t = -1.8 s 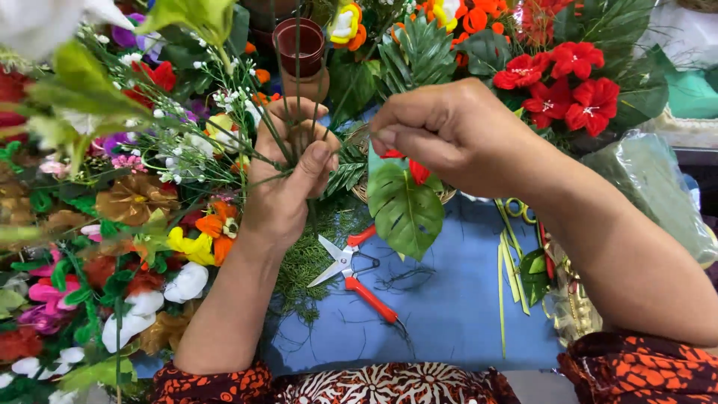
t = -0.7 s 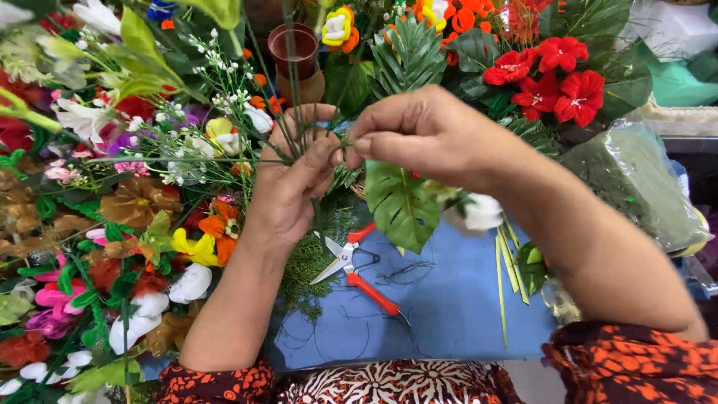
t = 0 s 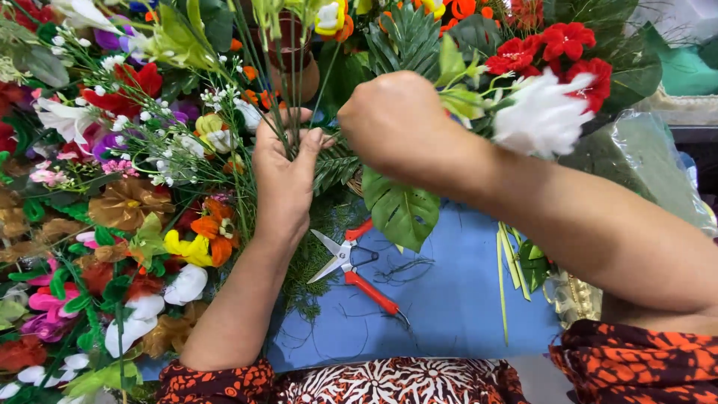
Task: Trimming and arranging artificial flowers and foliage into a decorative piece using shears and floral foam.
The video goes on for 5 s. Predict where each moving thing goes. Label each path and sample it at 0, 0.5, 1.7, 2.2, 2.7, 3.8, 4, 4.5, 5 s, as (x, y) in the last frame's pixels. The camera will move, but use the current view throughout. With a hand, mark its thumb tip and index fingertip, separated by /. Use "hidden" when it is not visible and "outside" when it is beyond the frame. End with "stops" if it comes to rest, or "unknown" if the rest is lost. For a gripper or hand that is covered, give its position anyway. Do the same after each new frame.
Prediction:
bunch of white artificial roses: (247, 67) (223, 67) (244, 68) (215, 74) (214, 89) (357, 51) (236, 83) (213, 106) (192, 114)
left hand: (318, 131)/(306, 115) (292, 115)/(296, 109) (309, 125)/(318, 120) (289, 110)/(298, 100) (326, 126)/(324, 112) unknown
right hand: (374, 129)/(372, 133) (352, 140)/(375, 143) (345, 104)/(354, 118) (352, 107)/(319, 107) (338, 185)/(321, 167) (404, 153)/(386, 135) (368, 181)/(350, 166) (340, 203)/(321, 188) (332, 223)/(325, 185)

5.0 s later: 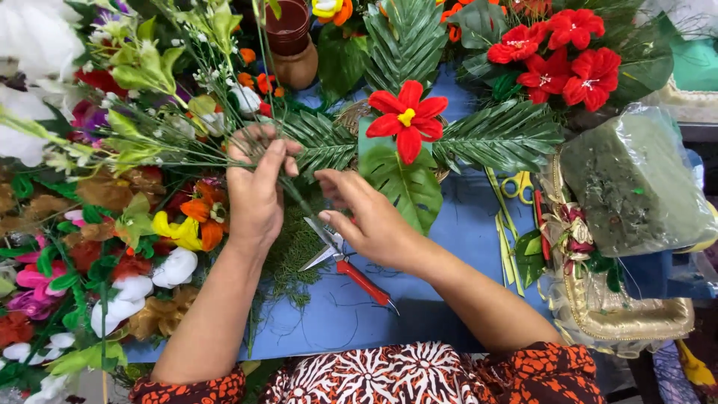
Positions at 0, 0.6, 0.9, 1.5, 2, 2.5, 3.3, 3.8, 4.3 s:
bunch of white artificial roses: (179, 95) (176, 100) (213, 96) (218, 98) (204, 97) (202, 102) (190, 91) (195, 93) (187, 106)
left hand: (278, 143)/(271, 133) (283, 162)/(267, 151) (294, 172)/(285, 164) (281, 166)/(296, 155) (296, 167)/(294, 160) (296, 167)/(291, 161) (273, 161)/(271, 151) (275, 167)/(276, 157) (274, 173)/(273, 159)
right hand: (322, 212)/(315, 173) (304, 133)/(306, 101) (303, 127)/(295, 133) (302, 127)/(291, 146) (306, 124)/(300, 139) (315, 116)/(307, 137) (290, 139)/(285, 137) (305, 133)/(299, 142) (287, 145)/(291, 144)

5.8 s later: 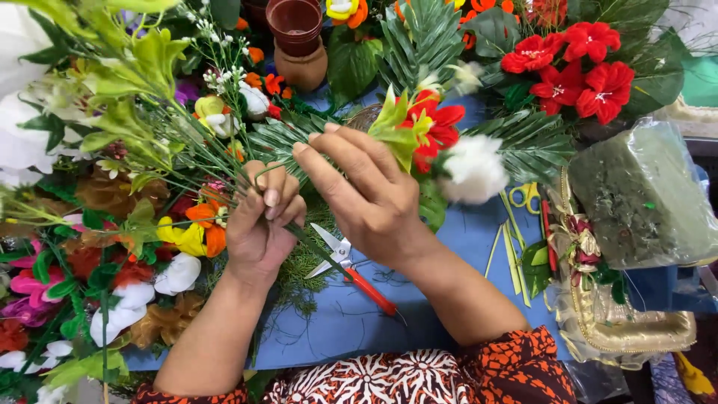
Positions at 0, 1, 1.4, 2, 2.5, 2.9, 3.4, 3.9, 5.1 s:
bunch of white artificial roses: (157, 118) (144, 124) (148, 124) (153, 122) (158, 123) (165, 117) (161, 118) (200, 123) (217, 96)
left hand: (253, 192)/(259, 190) (251, 205)/(260, 202) (266, 194)/(268, 197) (274, 189)/(271, 185) (256, 186)/(266, 187) (248, 192)/(255, 191) (227, 194)/(262, 192) (279, 195)/(285, 203) (304, 173)/(305, 166)
right hand: (317, 172)/(298, 150) (300, 217)/(281, 185) (293, 215)/(281, 186) (286, 206)/(281, 181) (295, 199)/(280, 172) (302, 217)/(293, 190) (318, 232)/(293, 214) (343, 132)/(315, 128) (274, 190)/(273, 176)

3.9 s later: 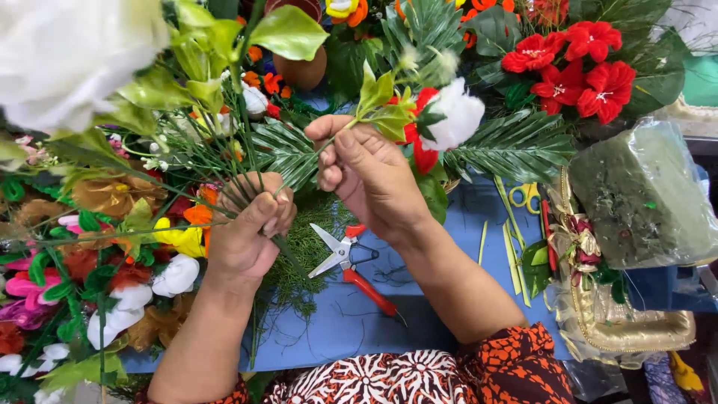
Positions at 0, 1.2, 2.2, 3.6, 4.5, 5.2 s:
bunch of white artificial roses: (196, 123) (214, 96) (231, 103) (151, 173) (205, 110) (233, 97)
left hand: (278, 196)/(283, 203) (302, 173)/(303, 166) (306, 177)/(302, 156) (256, 231)/(268, 229) (257, 172)/(261, 170) (290, 176)/(301, 171)
right hand: (342, 131)/(313, 128) (272, 191)/(271, 177) (316, 196)/(289, 172) (288, 147)/(286, 157) (326, 182)/(331, 159) (357, 109)/(350, 119)

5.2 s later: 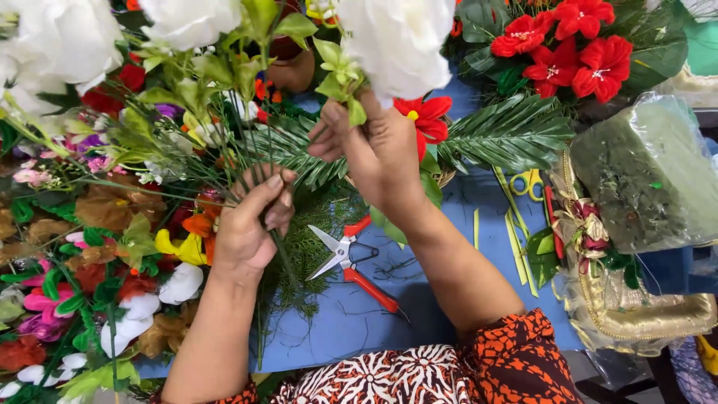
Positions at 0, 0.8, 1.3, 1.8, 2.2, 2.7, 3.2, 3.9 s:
bunch of white artificial roses: (213, 107) (229, 111) (216, 116) (197, 115) (188, 118) (196, 110) (227, 115) (213, 138)
left hand: (280, 180)/(291, 173) (294, 180)/(305, 191) (302, 180)/(313, 186) (294, 179)/(304, 181) (295, 175)/(305, 173) (297, 177)/(308, 169) (307, 192)/(326, 184) (300, 193)/(313, 182)
right hand: (332, 108)/(329, 119) (330, 107)/(322, 123) (301, 162)/(291, 157) (253, 217)/(251, 209) (251, 215)/(244, 208) (302, 171)/(309, 151) (347, 96)/(345, 112) (354, 114)/(355, 121)

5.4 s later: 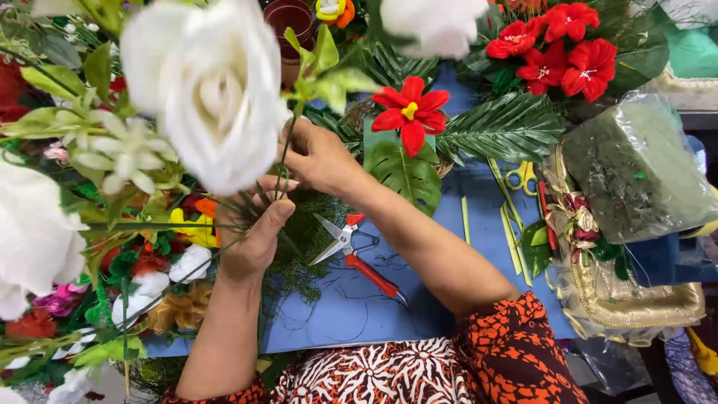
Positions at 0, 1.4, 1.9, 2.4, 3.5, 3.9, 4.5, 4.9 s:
bunch of white artificial roses: (196, 151) (136, 122) (124, 133) (117, 149) (110, 162) (127, 144) (170, 115) (169, 126)
left hand: (287, 195)/(288, 178) (216, 152)/(230, 125) (230, 138)/(238, 108) (209, 155)/(209, 129) (189, 164)/(173, 164) (222, 169)/(205, 138) (258, 159)/(251, 161) (231, 156)/(232, 155)
right hand: (265, 144)/(278, 149) (245, 172)/(240, 115) (251, 143)/(240, 132) (236, 162)/(242, 165) (228, 129)/(222, 133) (260, 112)/(254, 117) (269, 102)/(282, 105) (307, 211)/(300, 202)

